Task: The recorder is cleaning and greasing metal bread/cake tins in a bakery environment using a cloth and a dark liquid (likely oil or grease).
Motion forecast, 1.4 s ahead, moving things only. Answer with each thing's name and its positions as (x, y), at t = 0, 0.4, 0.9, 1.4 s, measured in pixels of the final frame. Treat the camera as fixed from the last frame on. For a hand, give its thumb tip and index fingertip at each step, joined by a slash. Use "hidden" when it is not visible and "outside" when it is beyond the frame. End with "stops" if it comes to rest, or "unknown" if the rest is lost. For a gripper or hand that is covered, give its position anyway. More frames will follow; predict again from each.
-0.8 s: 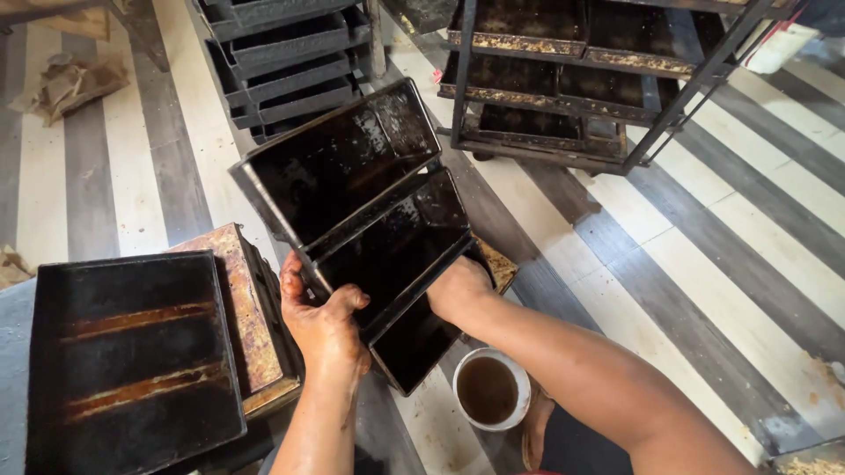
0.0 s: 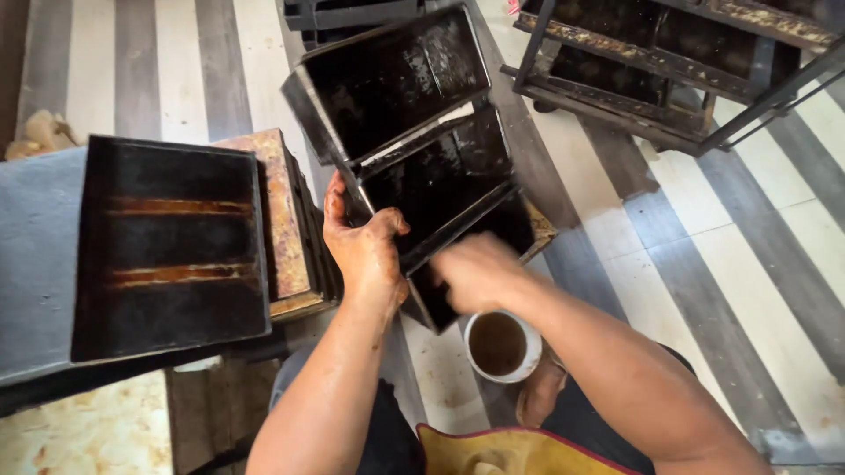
black three-compartment loaf tin: (422, 172) (420, 147) (418, 168) (440, 177)
small greasy cloth: hidden (421, 234) (488, 207) hidden
left hand: (400, 217)/(355, 164) (387, 186)/(349, 133) (398, 199)/(364, 155) (418, 212)/(374, 171)
right hand: (471, 273)/(460, 262) (417, 261)/(415, 251) (470, 249)/(476, 255) (473, 273)/(482, 266)

